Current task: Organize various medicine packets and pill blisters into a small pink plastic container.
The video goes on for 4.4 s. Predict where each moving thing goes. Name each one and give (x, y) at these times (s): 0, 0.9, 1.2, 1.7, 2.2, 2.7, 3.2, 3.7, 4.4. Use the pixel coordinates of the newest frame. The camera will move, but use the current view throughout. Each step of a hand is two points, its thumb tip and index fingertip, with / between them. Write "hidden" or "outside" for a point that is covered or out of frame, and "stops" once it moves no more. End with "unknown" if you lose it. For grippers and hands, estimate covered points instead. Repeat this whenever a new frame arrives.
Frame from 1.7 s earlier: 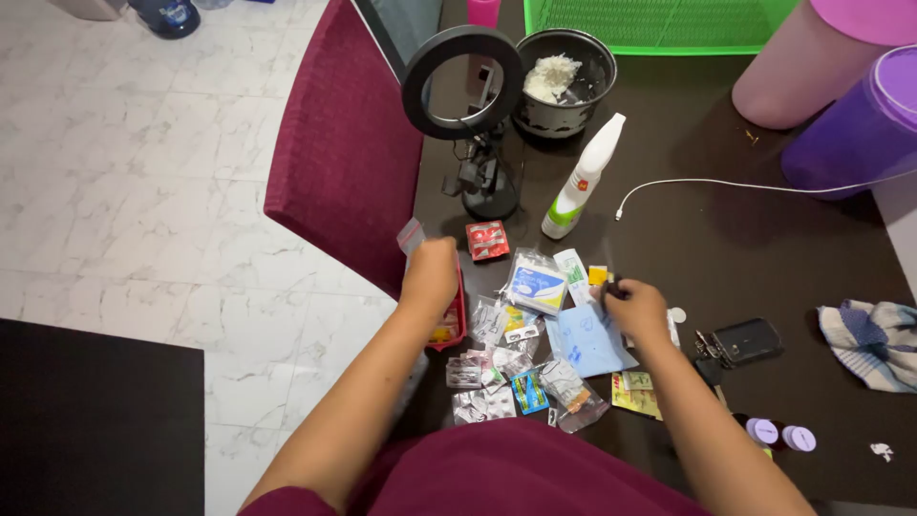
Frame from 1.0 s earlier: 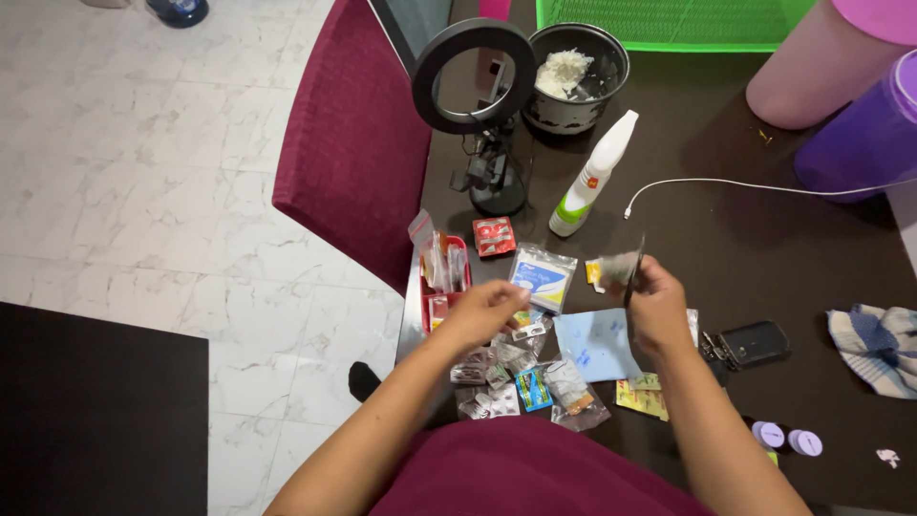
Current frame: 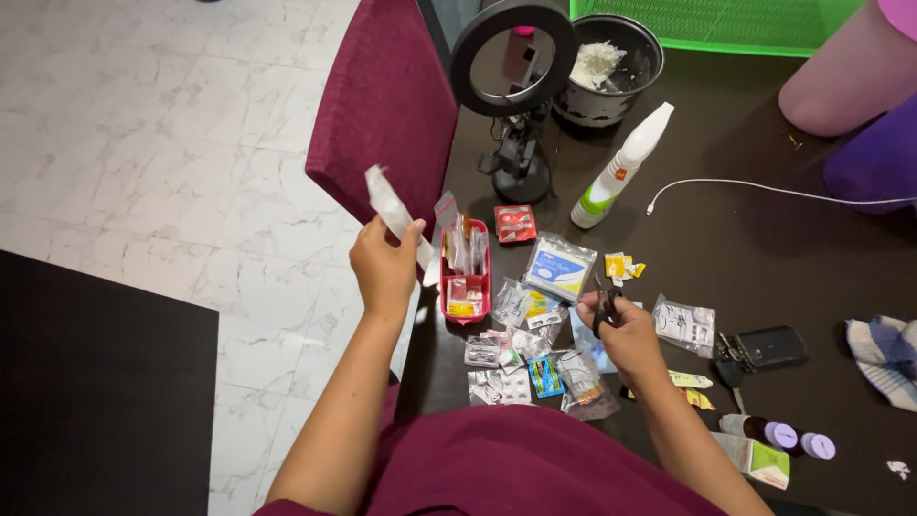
black-handled scissors: (605, 305) (603, 309) (603, 307) (654, 306) (641, 300) (623, 301) (620, 306) (618, 308) (613, 312)
long white syringe packet: (400, 222) (404, 210) (422, 215) (514, 226) (456, 189) (386, 210) (420, 218) (431, 211) (481, 216)
small pink plastic container: (464, 278) (464, 278) (464, 278) (464, 278) (464, 278) (464, 278) (480, 279) (487, 276) (487, 276)
red pill blister pack: (516, 222) (516, 222) (516, 222) (516, 222) (516, 222) (516, 222) (519, 225) (540, 224) (540, 224)
left hand: (423, 224)/(405, 228) (421, 208)/(414, 213) (419, 204)/(429, 208) (516, 216)/(530, 217) (475, 204)/(467, 199) (395, 208)/(373, 202) (419, 220)/(423, 215) (434, 211)/(432, 209) (483, 245)/(470, 225)
right hand: (582, 311)/(583, 305) (583, 317)/(585, 310) (582, 314)/(585, 307) (586, 296)/(574, 279) (588, 283)/(574, 274) (579, 293)/(570, 290) (574, 298)/(565, 295) (572, 301)/(565, 298) (573, 304)/(567, 303)

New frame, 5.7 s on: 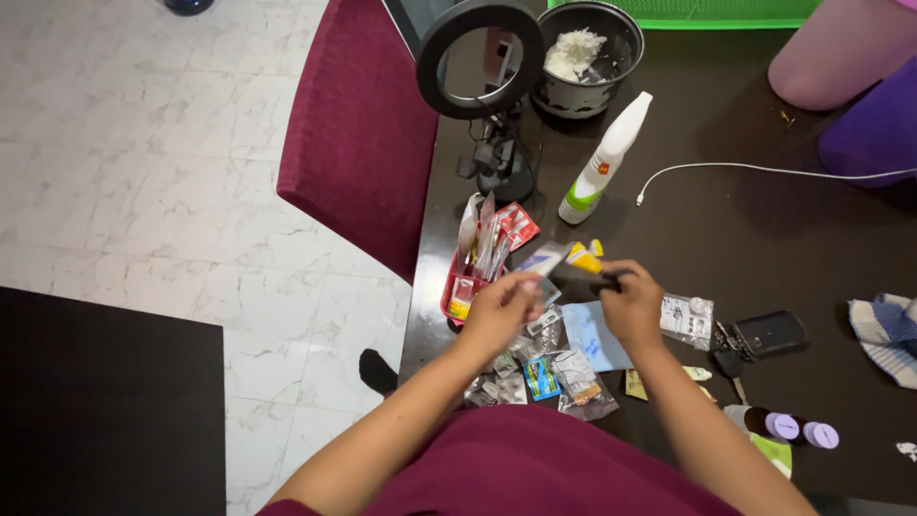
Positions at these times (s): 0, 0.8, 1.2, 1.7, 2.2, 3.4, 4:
black-handled scissors: (610, 280) (595, 308) (585, 302) (590, 282) (633, 282) (585, 284) (552, 362)
white and yellow paper medicine sleeve: (580, 258) (542, 287) (542, 315) (549, 318) (544, 324) (549, 314) (526, 251)
left hand: (538, 293)/(547, 288) (531, 307)/(539, 254) (521, 302)/(524, 266) (543, 292)/(545, 306) (539, 292)/(538, 268) (543, 295)/(537, 286) (504, 245)/(473, 236)
right hand: (607, 286)/(602, 276) (565, 313)/(563, 283) (569, 316)/(563, 277) (563, 299)/(566, 300) (581, 285)/(565, 290) (565, 298)/(562, 289) (536, 369)/(562, 402)

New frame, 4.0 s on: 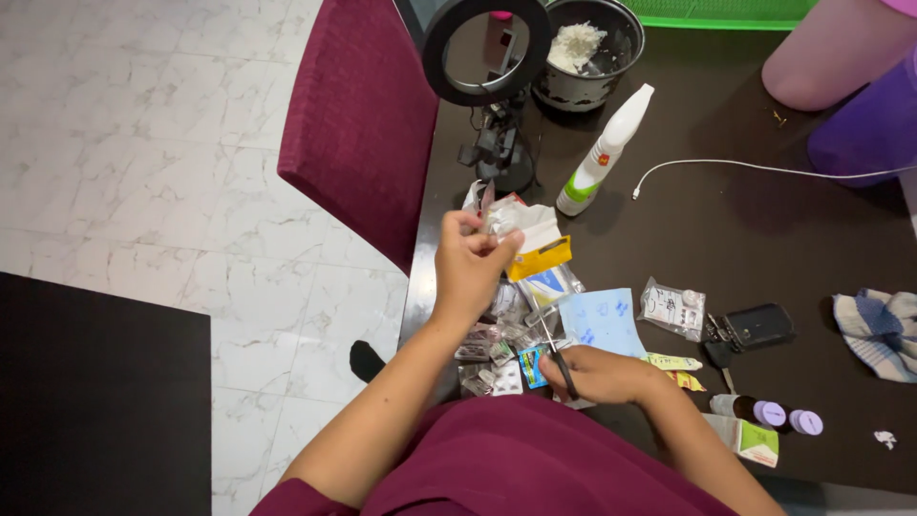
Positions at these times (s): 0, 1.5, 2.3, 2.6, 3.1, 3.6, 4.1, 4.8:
black-handled scissors: (556, 355) (698, 237) (661, 271) (641, 301) (615, 374) stops
white and yellow paper medicine sleeve: (536, 244) (566, 342) (543, 375) stops
silver foil pill strip with yellow end: (504, 218) (644, 247) (619, 265) (576, 266) (588, 329) (591, 321) (595, 326) (566, 294)
left hand: (513, 237)/(482, 227) (578, 310)/(563, 317) (606, 297)/(596, 253) (567, 290)/(572, 259) (548, 355)/(583, 320) (553, 356)/(591, 313) (562, 358)/(597, 317) (574, 335)/(591, 301)
right hand: (540, 362)/(565, 396) (659, 220)/(648, 224) (626, 251)/(613, 258) (631, 294)/(630, 344) (617, 401)/(657, 414) (615, 393)/(656, 406) (610, 391)/(668, 434) (602, 382)/(649, 417)

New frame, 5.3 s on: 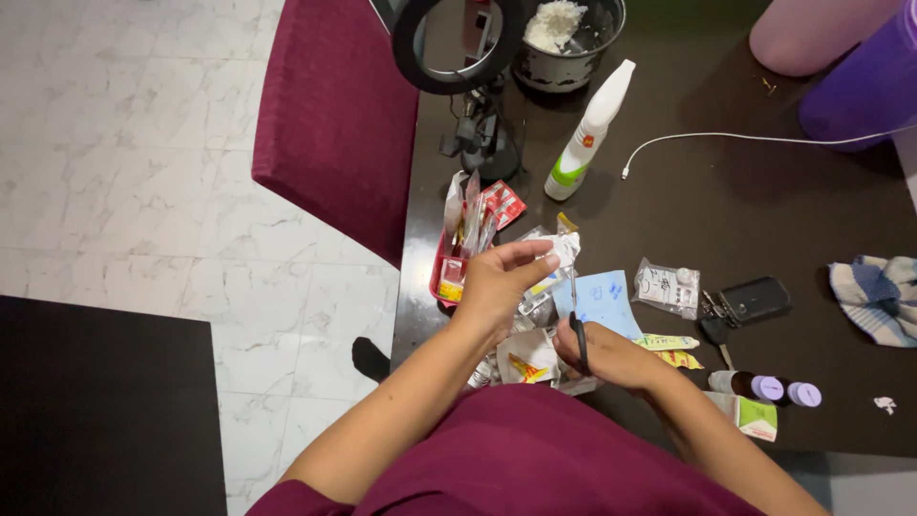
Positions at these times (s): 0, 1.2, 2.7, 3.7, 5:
black-handled scissors: (577, 324) (587, 315) (568, 325) (657, 284) (608, 287)
silver foil pill strip with yellow end: (556, 252) (574, 265) (585, 270) hidden hidden
clear zip bag with printed label: (666, 287) (666, 287) (666, 287) (661, 283) (604, 293)
left hand: (553, 262)/(551, 248) (570, 284)/(569, 262) (509, 281)/(510, 223) (528, 337)/(538, 315) (571, 287)/(562, 276)
right hand: (558, 321)/(582, 360) (572, 306)/(591, 356) (568, 344)/(579, 327) (647, 301)/(671, 266) (588, 284)/(593, 308)

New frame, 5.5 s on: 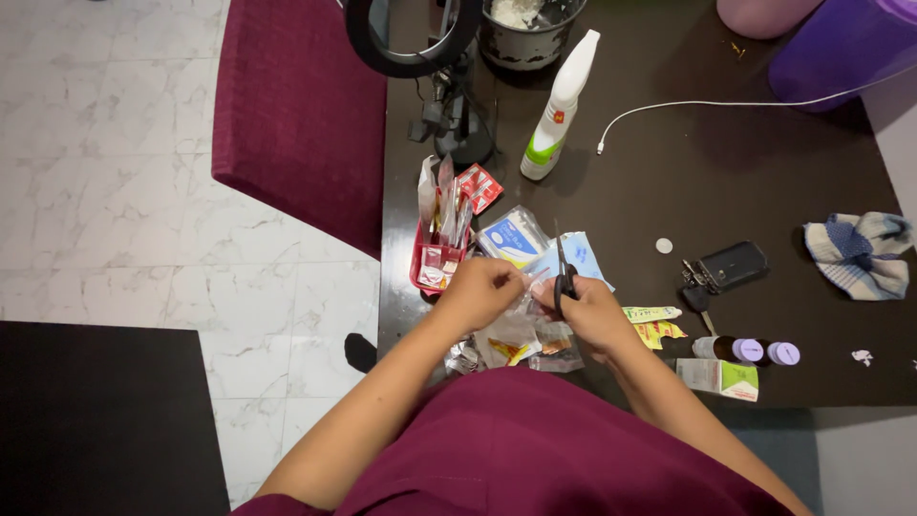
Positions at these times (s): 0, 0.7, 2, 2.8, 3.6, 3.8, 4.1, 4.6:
black-handled scissors: (563, 274) (577, 271) (609, 278) (620, 269) (588, 276) (589, 276) (594, 271) (610, 256)
clear zip bag with printed label: (533, 297) (547, 287) (525, 240) (530, 244) (514, 241) (512, 233) (522, 232) (520, 231)
left hand: (526, 284)/(524, 293) (541, 287)/(537, 283) (516, 246)/(499, 231) (520, 255)/(495, 215) (555, 278)/(544, 282) (542, 269)/(545, 273) (539, 271)/(539, 269) (535, 259)/(540, 260)
right hand: (539, 290)/(539, 298) (555, 280)/(551, 283) (572, 267)/(562, 266) (578, 262)/(571, 253) (549, 283)/(557, 275) (548, 280)/(549, 267) (546, 273)/(546, 265) (573, 260)/(590, 259)

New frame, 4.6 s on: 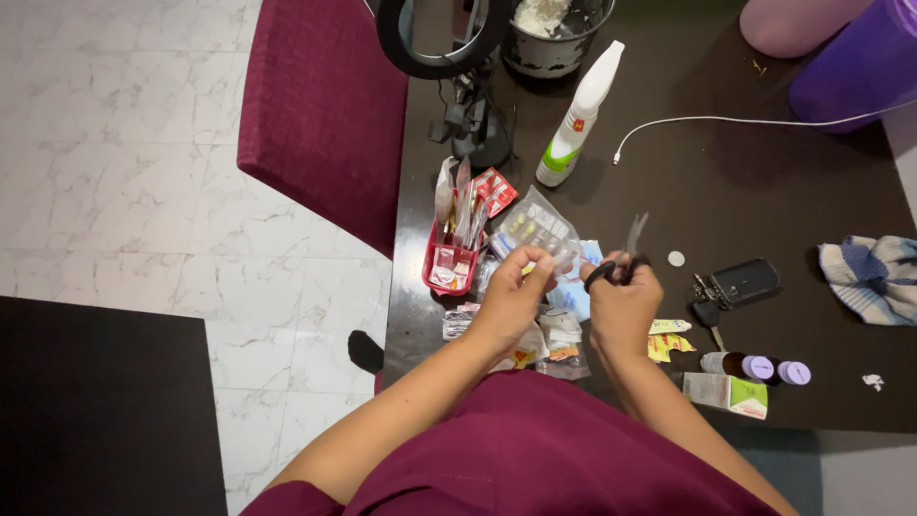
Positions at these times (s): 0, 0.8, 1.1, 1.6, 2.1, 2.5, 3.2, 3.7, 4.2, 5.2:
black-handled scissors: (623, 261) (678, 267) (697, 269) (578, 329) (582, 313) (580, 313) (586, 309) (597, 319) (544, 310) (563, 302)
clear zip bag with printed label: (534, 232) (515, 234) (521, 242) stops
white capsule blister strip: (534, 231) (609, 249) (607, 263) (575, 246) (577, 249) (575, 248) (564, 264) (442, 251) hidden hidden
left hand: (548, 261)/(553, 262) (477, 223)/(476, 210) (560, 261)/(560, 227) (550, 251)/(547, 233) (554, 258)/(555, 237) (554, 259)/(557, 236) (565, 270)/(569, 252) (449, 256)/(449, 244) (506, 323)/(508, 308) (495, 333)/(505, 293)
right hand: (585, 264)/(603, 263) (638, 267)/(638, 268) (651, 273)/(652, 278) (560, 338)/(574, 366) (563, 313)/(586, 351) (560, 313)/(591, 352) (566, 305)/(595, 345) (584, 337)/(599, 336) (545, 328)/(562, 324) (553, 316)/(558, 315)

